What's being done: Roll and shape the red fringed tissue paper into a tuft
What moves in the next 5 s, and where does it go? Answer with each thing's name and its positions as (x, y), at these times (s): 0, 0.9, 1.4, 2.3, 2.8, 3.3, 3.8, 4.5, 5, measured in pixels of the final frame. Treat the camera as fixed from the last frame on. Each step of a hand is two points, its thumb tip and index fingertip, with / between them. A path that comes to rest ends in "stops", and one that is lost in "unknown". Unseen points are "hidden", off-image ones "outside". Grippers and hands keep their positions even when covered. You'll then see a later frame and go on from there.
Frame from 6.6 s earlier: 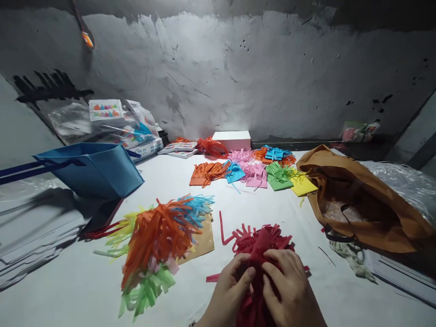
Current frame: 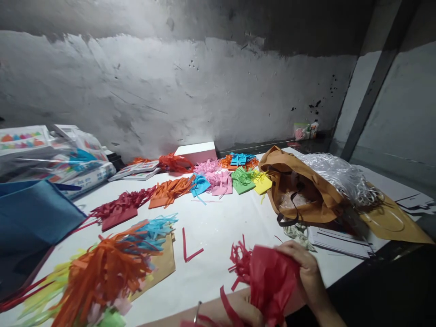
red fringed tissue sheet: (271, 280) (243, 279) (242, 282) (240, 280) (241, 280) (243, 281) (244, 272) (241, 272) (239, 281)
left hand: (279, 305)/(280, 309) (237, 309)/(247, 291) (229, 315)/(237, 297) (229, 298)/(235, 301) (227, 302)/(232, 308) (227, 304)/(239, 303) (228, 264)/(230, 269) (237, 279)/(238, 283) (223, 282)/(226, 288)
right hand: (283, 257)/(274, 251) (265, 297)/(248, 279) (261, 299)/(248, 295) (254, 297)/(247, 293) (257, 294)/(250, 297) (262, 297)/(248, 294) (255, 257)/(254, 255) (247, 278)/(241, 274) (252, 271)/(252, 283)

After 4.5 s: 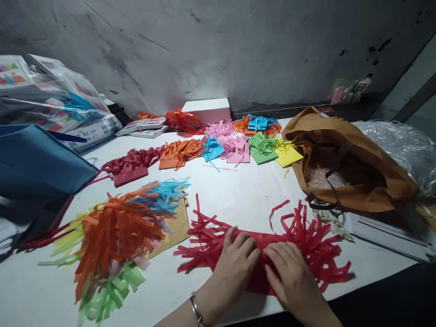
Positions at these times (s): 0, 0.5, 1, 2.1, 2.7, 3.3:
red fringed tissue sheet: (263, 252) (258, 257) (252, 256) (254, 258) (256, 260) (263, 257)
left hand: (257, 257)/(258, 261) (241, 255)/(244, 261) (242, 250)/(242, 252) (240, 250)/(241, 254) (246, 257)/(247, 264) (250, 255)/(250, 260)
right hand: (272, 260)/(263, 254) (277, 253)/(274, 262) (266, 259)/(258, 266) (270, 254)/(260, 253) (267, 257)/(261, 264) (277, 253)/(269, 257)

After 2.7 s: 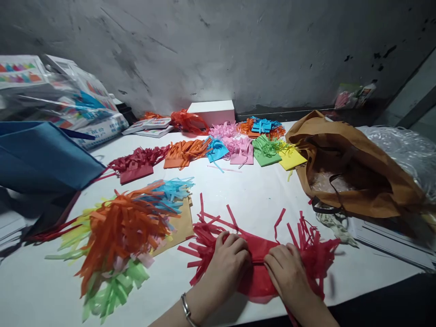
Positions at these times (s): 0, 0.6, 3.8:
left hand: (248, 258)/(250, 265) (253, 256)/(253, 261) (332, 189)/(329, 187)
right hand: (270, 258)/(264, 266) (280, 255)/(272, 258) unknown

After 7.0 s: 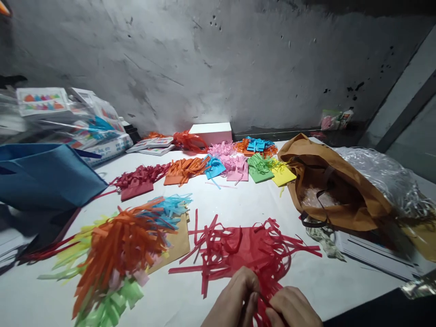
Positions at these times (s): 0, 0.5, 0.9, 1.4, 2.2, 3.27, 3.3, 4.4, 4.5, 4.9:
red fringed tissue sheet: (263, 303) (154, 230) (148, 229) stops
red fringed tissue sheet: (247, 250) (247, 250) (254, 252) (255, 261) (254, 274) (250, 271) (249, 271) (248, 278) (249, 278) (245, 275)
left hand: (257, 292)/(258, 302) (114, 204)/(115, 198) (242, 283)/(253, 258) (230, 282)/(244, 270) (229, 309)/(240, 272) (234, 255)/(233, 259) (233, 255)/(232, 259) (222, 262)/(222, 272) (223, 262)/(222, 272) (231, 273)/(228, 265)

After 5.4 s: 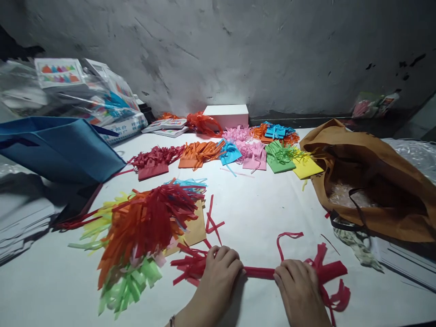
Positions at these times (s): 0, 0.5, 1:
left hand: (240, 266)/(244, 274) (237, 261)/(243, 265) (245, 272)/(247, 276)
right hand: (280, 273)/(272, 276) (269, 274)/(261, 276) (265, 272)/(259, 280)

